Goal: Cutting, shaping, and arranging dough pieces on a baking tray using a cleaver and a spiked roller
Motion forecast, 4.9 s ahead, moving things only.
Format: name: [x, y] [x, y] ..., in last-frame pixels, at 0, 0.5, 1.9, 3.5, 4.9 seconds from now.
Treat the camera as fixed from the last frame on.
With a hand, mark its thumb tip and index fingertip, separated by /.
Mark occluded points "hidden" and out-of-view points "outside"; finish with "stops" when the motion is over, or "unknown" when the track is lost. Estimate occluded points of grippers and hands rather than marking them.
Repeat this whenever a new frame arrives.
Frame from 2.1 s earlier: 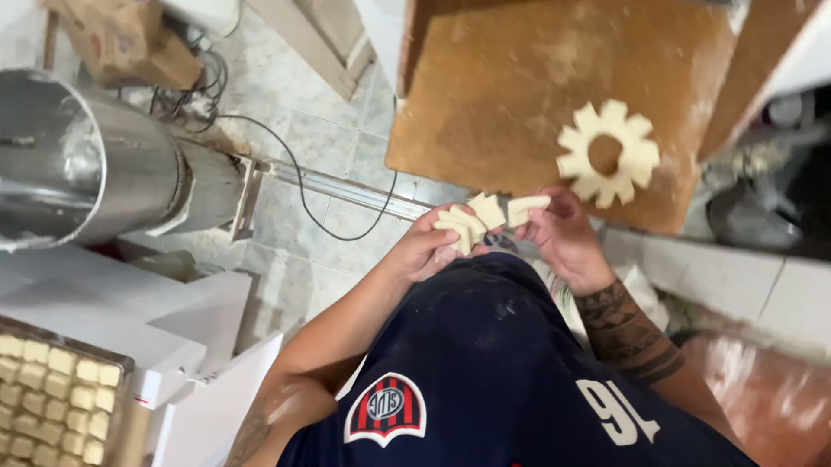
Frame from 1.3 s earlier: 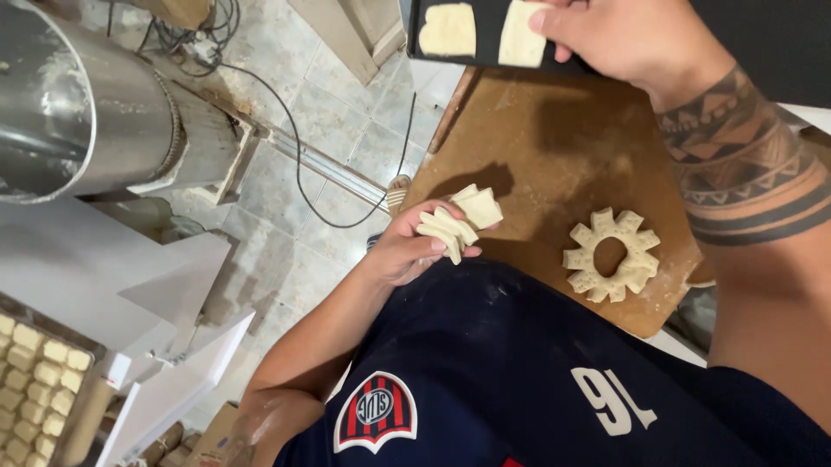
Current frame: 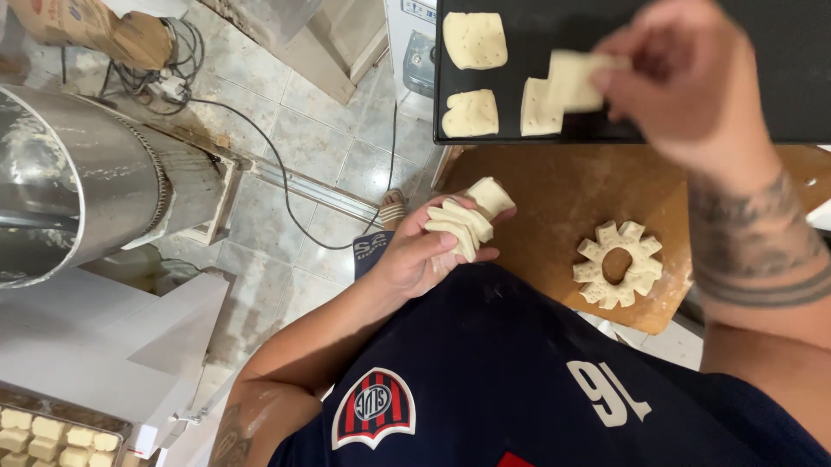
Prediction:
stack of dough squares: [465, 221] [490, 208] [480, 198] [505, 209] [498, 131]
square dough piece: [580, 80] [560, 31] stops
left hand: [456, 240]/[471, 209] [477, 217]/[498, 191] [465, 193]/[492, 186] [475, 206]/[512, 200] [494, 143]/[485, 98]
right hand: [591, 71]/[605, 66] [563, 77]/[570, 85] [538, 113]/[548, 106] [549, 88]/[546, 82] [515, 152]/[501, 119]

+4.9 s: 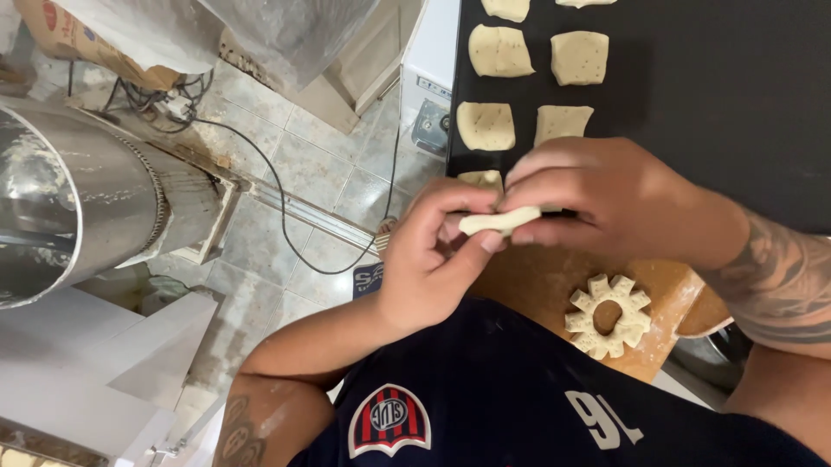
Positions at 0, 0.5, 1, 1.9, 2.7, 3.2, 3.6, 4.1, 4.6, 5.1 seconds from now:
bunch of cut dough pieces: hidden hidden hidden outside outside outside outside outside [570, 448] [458, 362]
left hand: [495, 231]/[488, 190] [429, 248]/[421, 197] [421, 303]/[437, 284] outside outside outside outside outside [585, 438]/[586, 428] [456, 345]/[471, 336]

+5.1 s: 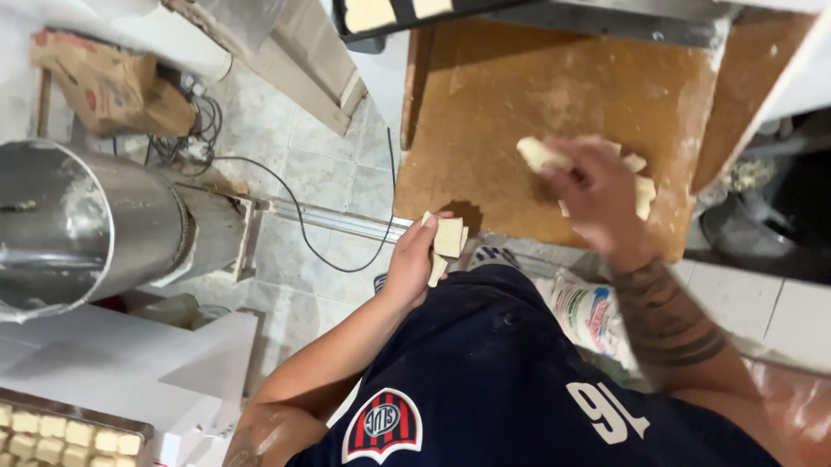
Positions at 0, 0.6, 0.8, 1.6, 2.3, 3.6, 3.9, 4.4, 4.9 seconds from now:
bunch of cut dough pieces: [445, 243] [453, 193] [445, 167] [430, 144] [456, 128] [451, 112] [447, 95] [449, 100] [456, 67]
triangular dough piece: [540, 156] outside outside stops
left hand: [434, 218]/[451, 213] [435, 167]/[456, 163] [427, 137]/[448, 137] [414, 113]/[435, 116] [435, 95]/[462, 96] [448, 99]/[455, 84] [444, 77]/[454, 67] [457, 84]/[464, 62] [467, 71]/[437, 23]
right hand: [542, 169]/[549, 142] outside outside outside outside outside [487, 59]/[479, 44] unknown

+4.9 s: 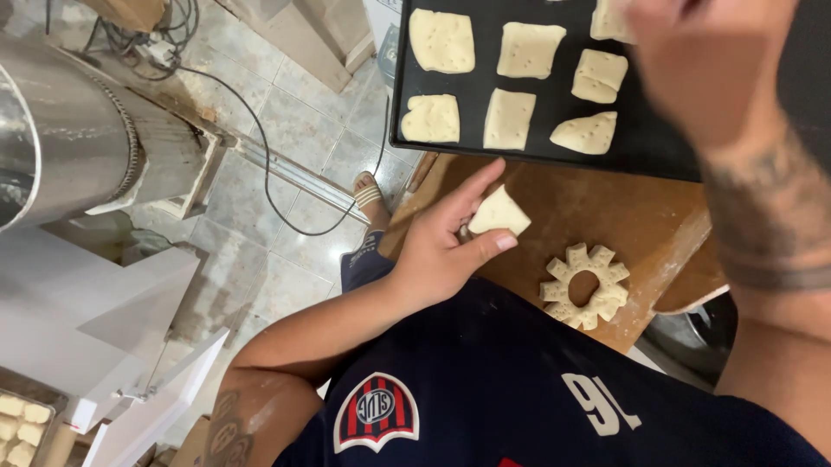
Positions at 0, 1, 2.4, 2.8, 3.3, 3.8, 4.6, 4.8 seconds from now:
bunch of cut dough pieces: [497, 215] [467, 240] hidden hidden hidden hidden hidden hidden
left hand: [509, 236]/[494, 163] [464, 241]/[491, 203] [425, 272]/[404, 234] [481, 346]/[495, 331] outside outside outside outside
right hand: [616, 19]/[619, 47] [592, 67]/[578, 74] [803, 71]/[792, 110] [546, 363]/[547, 355] outside outside outside outside

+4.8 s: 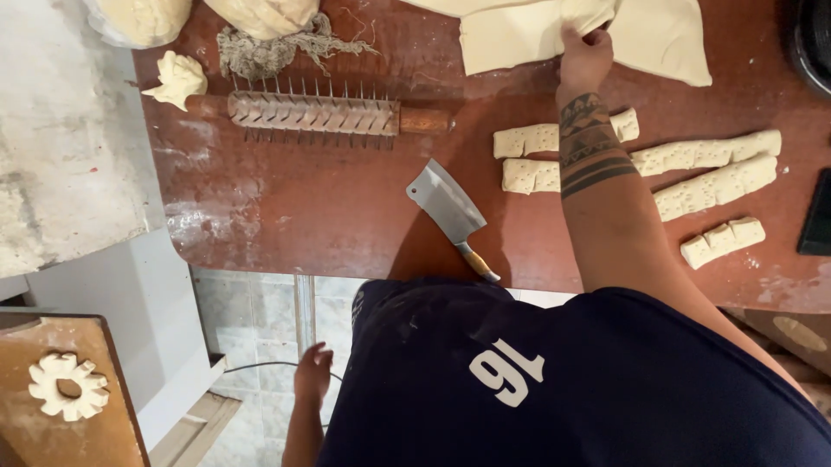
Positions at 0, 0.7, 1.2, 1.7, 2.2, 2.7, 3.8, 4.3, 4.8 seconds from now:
steel cleaver: [448, 204] [448, 204] [448, 204] [448, 204] [448, 204] [448, 204] [460, 190] [460, 202] [274, 256]
long folded dough slab: [532, 34] [522, 144] [359, 248] [338, 231] [344, 229] [320, 231] stops
left hand: [327, 356]/[325, 346] [353, 301]/[350, 287] [309, 246]/[306, 228] [283, 244]/[265, 218] [296, 243]/[287, 234] [272, 239]/[259, 223] [294, 266]/[261, 248] [293, 264]/[262, 249] [296, 285]/[262, 267]
right hand: [567, 28]/[575, 39] [509, 173]/[515, 146] [369, 263]/[376, 238] [403, 246]/[411, 239] [369, 238]/[381, 233] [365, 252]/[385, 247] [483, 251]/[497, 231] [475, 250]/[498, 235] [317, 271]/[282, 255]

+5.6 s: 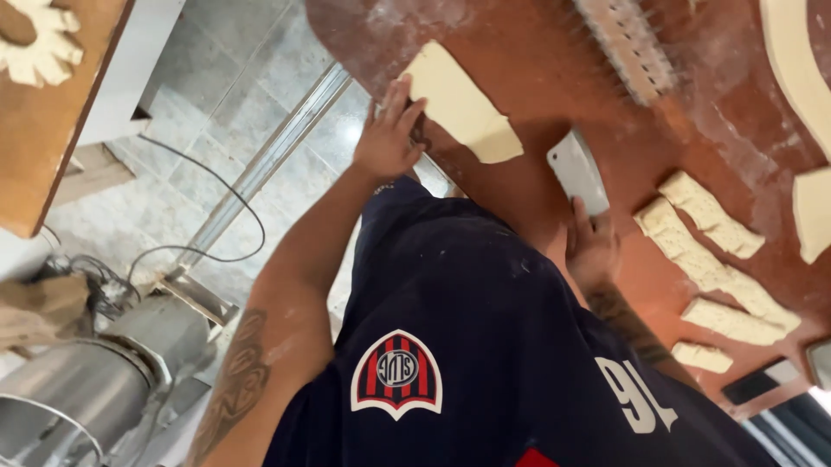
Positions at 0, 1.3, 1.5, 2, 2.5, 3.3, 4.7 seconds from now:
steel cleaver: [579, 175] [594, 213] stops
spiked wooden roller: [625, 42] [450, 151] [455, 120] [450, 128] [460, 117] [459, 109] [431, 123]
left hand: [422, 148]/[423, 100] outside/[360, 15] outside outside/[364, 8] outside outside outside/[338, 18]
right hand: [570, 225]/[578, 198] [508, 226]/[520, 210] [518, 204]/[530, 185] [510, 204]/[526, 192] [517, 205]/[537, 189] [527, 191]/[542, 174] [497, 194]/[515, 184]

